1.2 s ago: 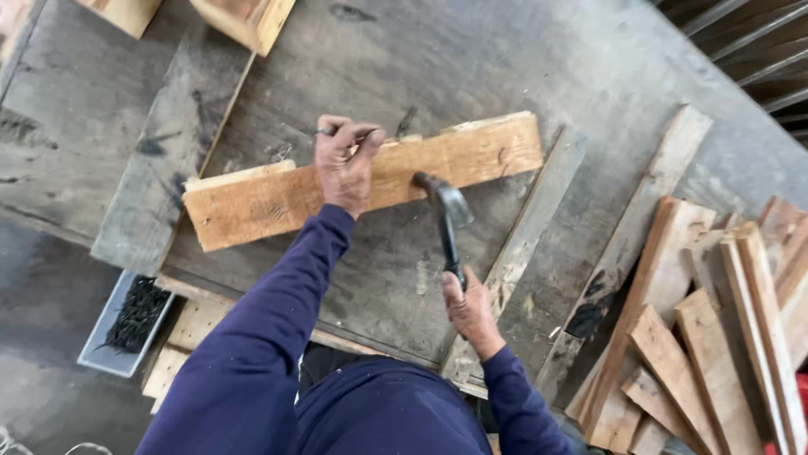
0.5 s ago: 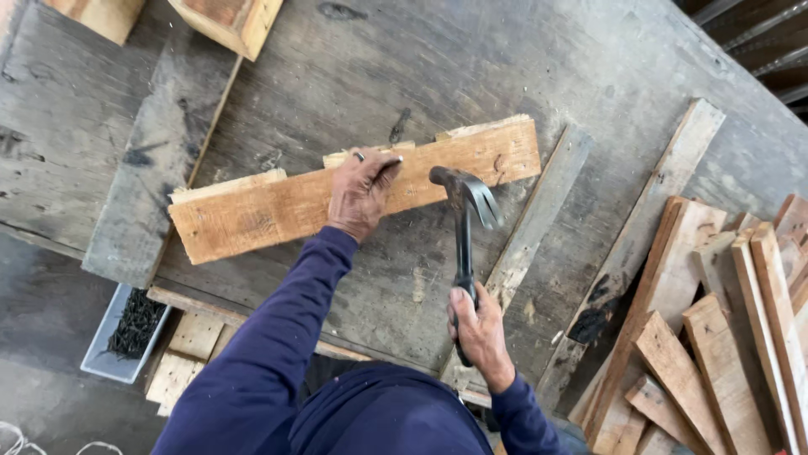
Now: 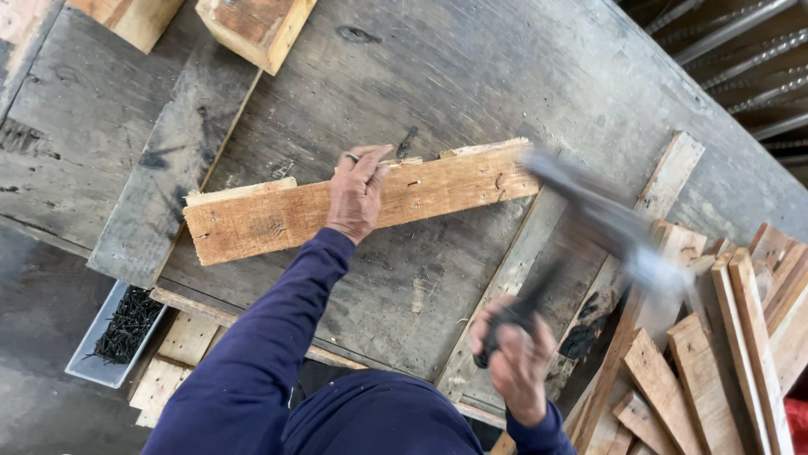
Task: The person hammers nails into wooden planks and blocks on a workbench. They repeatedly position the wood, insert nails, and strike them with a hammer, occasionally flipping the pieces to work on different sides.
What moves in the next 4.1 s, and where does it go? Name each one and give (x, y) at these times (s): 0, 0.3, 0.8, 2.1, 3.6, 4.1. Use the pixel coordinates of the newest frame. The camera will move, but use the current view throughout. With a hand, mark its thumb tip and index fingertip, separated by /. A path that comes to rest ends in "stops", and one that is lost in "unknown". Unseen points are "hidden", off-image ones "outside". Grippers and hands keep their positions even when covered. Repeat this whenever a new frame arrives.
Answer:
claw hammer with black grip: (571, 246) (441, 242) (458, 242) (439, 144) (403, 272) (340, 274)
wooden plank with attached blocks: (364, 202) (363, 200) (363, 200) (375, 196) (372, 181) (308, 203)
left hand: (383, 167)/(389, 152) (350, 150)/(339, 168) (350, 139)/(336, 159) (367, 235)/(341, 182) (361, 149)/(341, 119) (150, 313)/(149, 311)
right hand: (506, 324)/(492, 306) (436, 286)/(435, 294) (450, 277)/(438, 293) (444, 176)/(439, 205) (439, 295)/(440, 268) (345, 336)/(356, 311)

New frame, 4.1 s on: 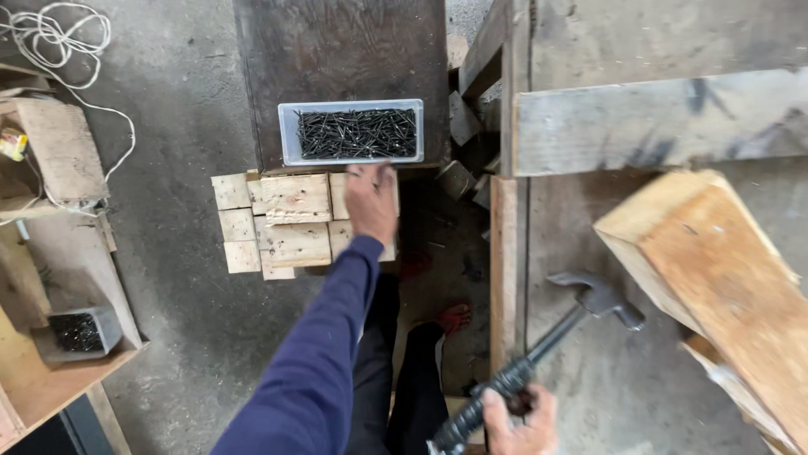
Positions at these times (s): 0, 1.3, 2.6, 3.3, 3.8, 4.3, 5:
claw hammer with black grip: (553, 339) (530, 349) outside outside outside hidden (707, 426)
wooden plank with attached blocks: (739, 303) (739, 303) (756, 367) (755, 351) (746, 356) (778, 370) (731, 345)
small bunch of dark nails: hidden (363, 129) (772, 363) outside hidden hidden (803, 239)
left hand: (393, 161)/(390, 157) (374, 134)/(370, 119) (789, 378)/(801, 366) outside (807, 267)/(804, 259) outside outside/(807, 236)
right hand: (490, 388)/(519, 379) (480, 388)/(507, 385) outside outside outside outside outside

